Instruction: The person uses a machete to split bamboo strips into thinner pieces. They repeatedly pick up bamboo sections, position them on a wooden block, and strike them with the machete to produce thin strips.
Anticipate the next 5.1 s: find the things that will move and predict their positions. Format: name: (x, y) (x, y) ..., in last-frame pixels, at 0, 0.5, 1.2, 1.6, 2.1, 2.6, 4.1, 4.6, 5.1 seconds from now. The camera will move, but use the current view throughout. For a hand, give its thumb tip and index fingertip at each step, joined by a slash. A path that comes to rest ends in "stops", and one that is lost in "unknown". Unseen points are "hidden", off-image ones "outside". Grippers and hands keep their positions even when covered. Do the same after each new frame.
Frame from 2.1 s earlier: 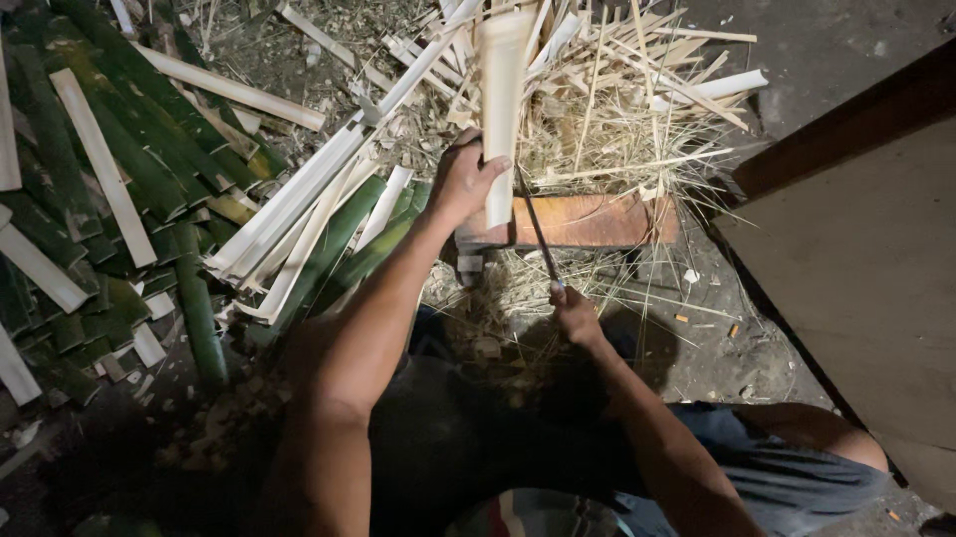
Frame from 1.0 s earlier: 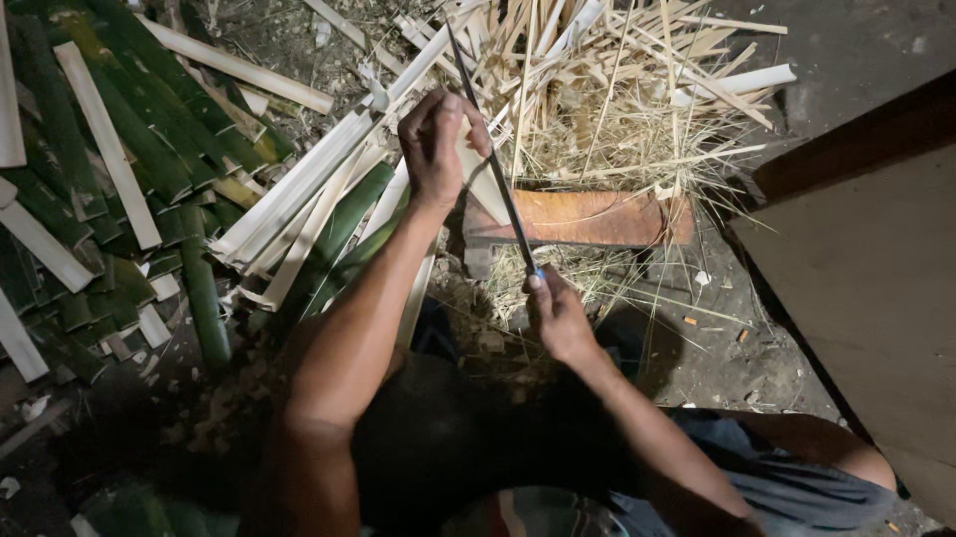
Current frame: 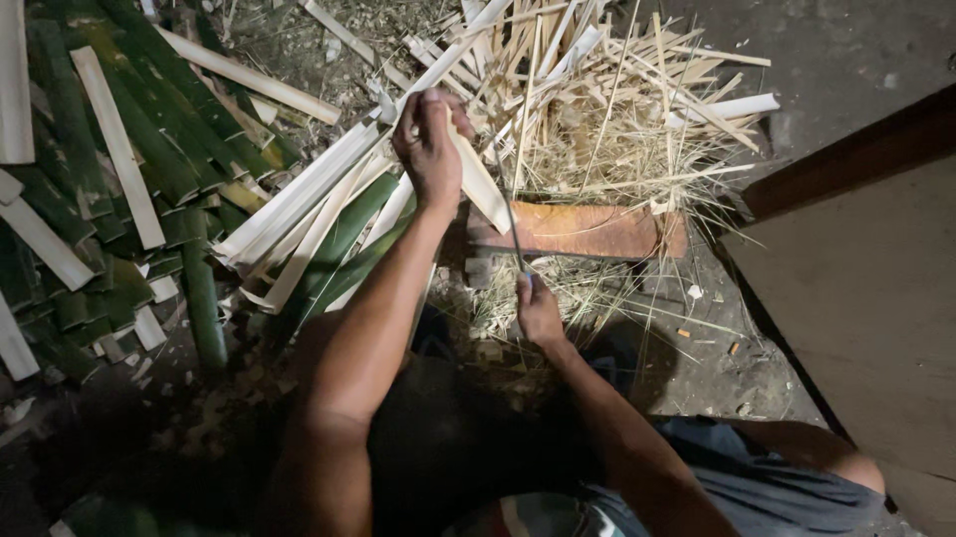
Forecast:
machete with blue collar: (511, 221) (517, 178) (520, 224) (527, 226) (450, 216) (372, 251) (388, 208) (465, 183) (592, 166)
long green bamboo slat: (475, 176) (496, 155) (456, 150) (472, 95) (326, 161) (188, 188) hidden hidden hidden
olive-green bamboo section: (358, 265) (358, 265) (358, 265) (358, 265) (358, 265) (358, 265) (293, 251) (290, 202) (535, 150)
left hand: (431, 95)/(453, 107) (515, 125)/(476, 96) (466, 123)/(425, 113) (482, 147)/(465, 130) (416, 254)/(399, 236) (279, 250)/(308, 250) (347, 274)/(337, 250) (343, 181)/(321, 167) (535, 172)/(495, 110)
right hand: (526, 279)/(526, 290) (541, 279)/(534, 295) (531, 276)/(531, 293) (540, 290)/(537, 310) (488, 276)/(490, 296) (428, 297)/(437, 311) (429, 275)/(432, 274) (498, 280)/(497, 278) (592, 307)/(601, 278)

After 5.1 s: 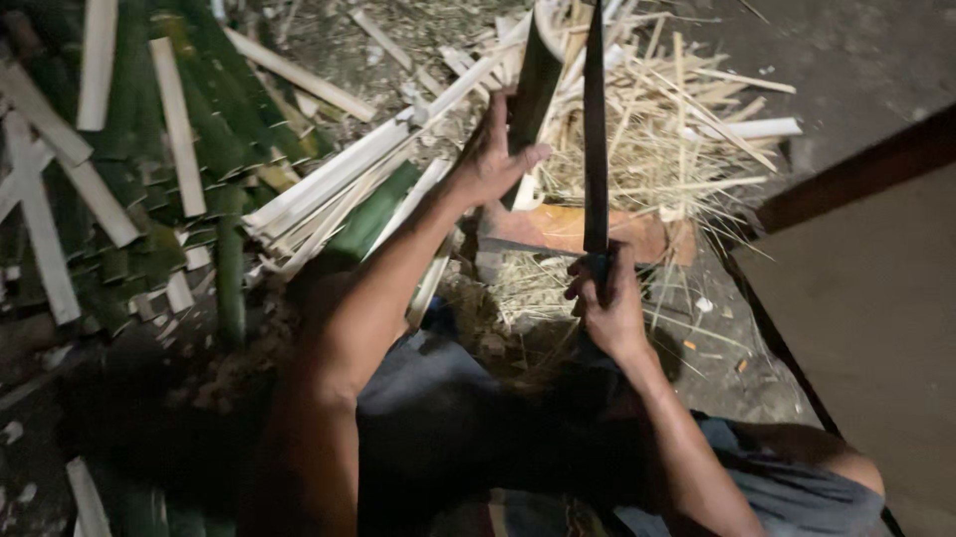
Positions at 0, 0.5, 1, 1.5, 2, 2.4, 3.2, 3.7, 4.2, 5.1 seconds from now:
machete with blue collar: (595, 142) (620, 132) (626, 136) (604, 121) (611, 105) (594, 137) (562, 188) (549, 210) (541, 229) (557, 206)
olive-green bamboo section: (530, 97) (588, 194) (590, 194) (594, 190) (585, 178) (574, 172) hidden hidden hidden (528, 137)
left hand: (543, 147)/(511, 89) (571, 193)/(597, 171) (577, 179)/(604, 170) (575, 199)/(598, 156) (550, 199)/(562, 126) (579, 37)/(571, 12) (576, 90)/(593, 96) (552, 79)/(563, 73) (542, 71)/(552, 74) (543, 89)/(535, 82)
right hand: (585, 275)/(596, 247) (618, 251)/(620, 219) (617, 258)/(621, 220) (617, 248)/(632, 233) (625, 224)/(640, 214) (617, 234)/(629, 224) (545, 224)/(552, 228) (549, 224)/(556, 225) (541, 237)/(552, 237) (578, 269)/(578, 273)

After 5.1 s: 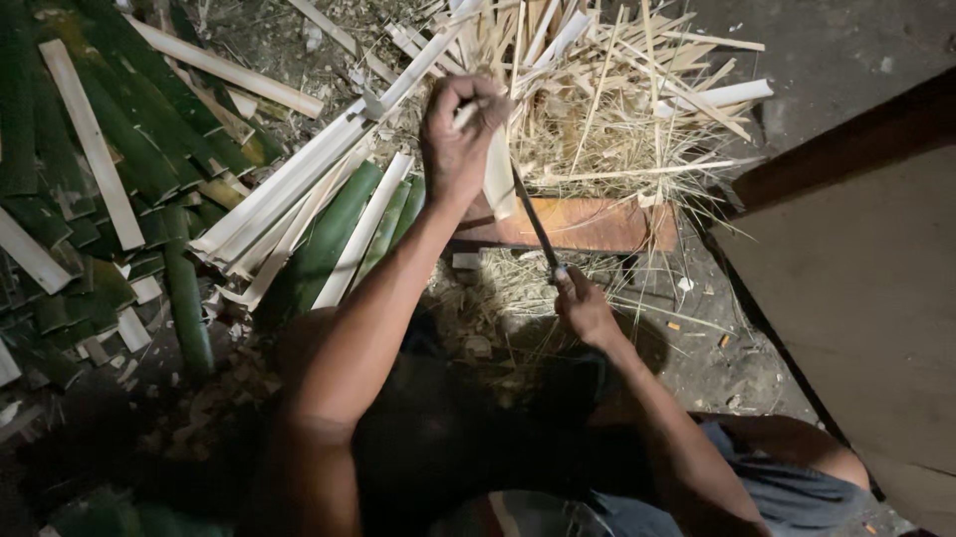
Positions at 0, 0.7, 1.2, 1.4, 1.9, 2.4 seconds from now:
machete with blue collar: (530, 212) (522, 184) (507, 145) (525, 209) (503, 141) (519, 200)
left hand: (507, 102)/(497, 94) (511, 127)/(503, 120) (500, 117)/(494, 113) (488, 111)/(485, 101) (511, 113)/(493, 115) (497, 107)/(475, 104)
right hand: (558, 279)/(558, 281) (543, 274)/(540, 289) (538, 272)/(530, 286) (541, 274)/(540, 288) (533, 262)/(521, 277) (527, 262)/(524, 278)

